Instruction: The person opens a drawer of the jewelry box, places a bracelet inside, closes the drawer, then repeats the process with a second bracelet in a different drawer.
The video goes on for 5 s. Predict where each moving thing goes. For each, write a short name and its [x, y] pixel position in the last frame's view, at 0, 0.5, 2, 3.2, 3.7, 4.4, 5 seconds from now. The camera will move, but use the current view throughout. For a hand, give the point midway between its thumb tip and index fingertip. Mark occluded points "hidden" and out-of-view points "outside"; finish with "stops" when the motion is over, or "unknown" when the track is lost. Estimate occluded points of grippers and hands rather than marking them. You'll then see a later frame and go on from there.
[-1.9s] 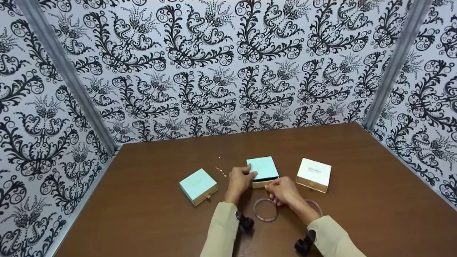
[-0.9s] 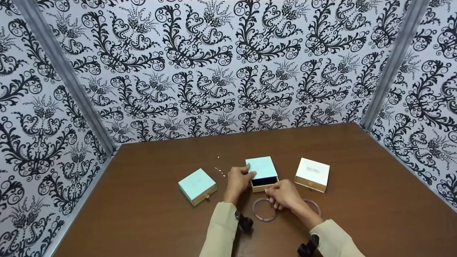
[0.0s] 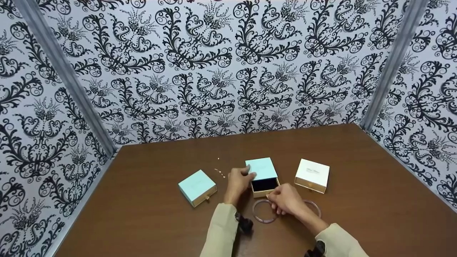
pale purple bangle bracelet: [264, 211] [264, 211] [264, 211] [264, 211] [266, 215] [266, 214] [264, 201]
right hand: [270, 201] [271, 202] [271, 207] [274, 212] [276, 213] [277, 209] [275, 198]

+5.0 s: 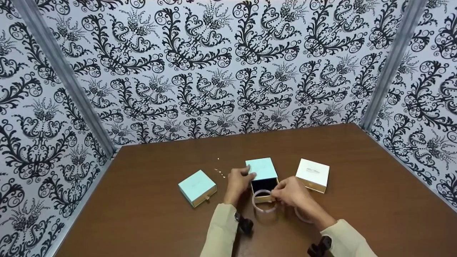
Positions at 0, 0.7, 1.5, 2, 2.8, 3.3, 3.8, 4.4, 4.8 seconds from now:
pale purple bangle bracelet: [264, 201] [266, 188] stops
right hand: [275, 198] [276, 186] [276, 186] [276, 186] [275, 184] [275, 183] [273, 183] [271, 191] [275, 197]

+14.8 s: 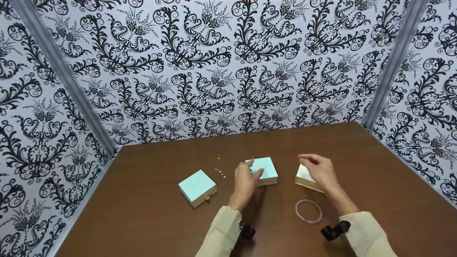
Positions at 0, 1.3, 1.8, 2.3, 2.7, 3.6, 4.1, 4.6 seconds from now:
left hand: [260, 167] [302, 186] [305, 189] [311, 189] [311, 188] [310, 191] stops
right hand: [301, 159] [318, 163] [319, 168] stops

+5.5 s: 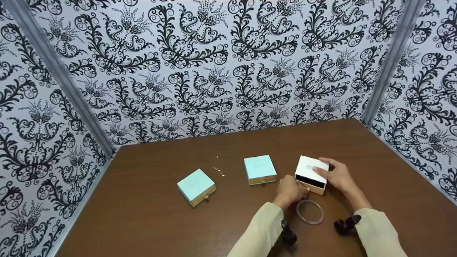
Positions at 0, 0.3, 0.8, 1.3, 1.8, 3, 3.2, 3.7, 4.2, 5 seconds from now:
left hand: [309, 194] [309, 195] [306, 197] [306, 200] [305, 202] [305, 206] [304, 206] [305, 208] stops

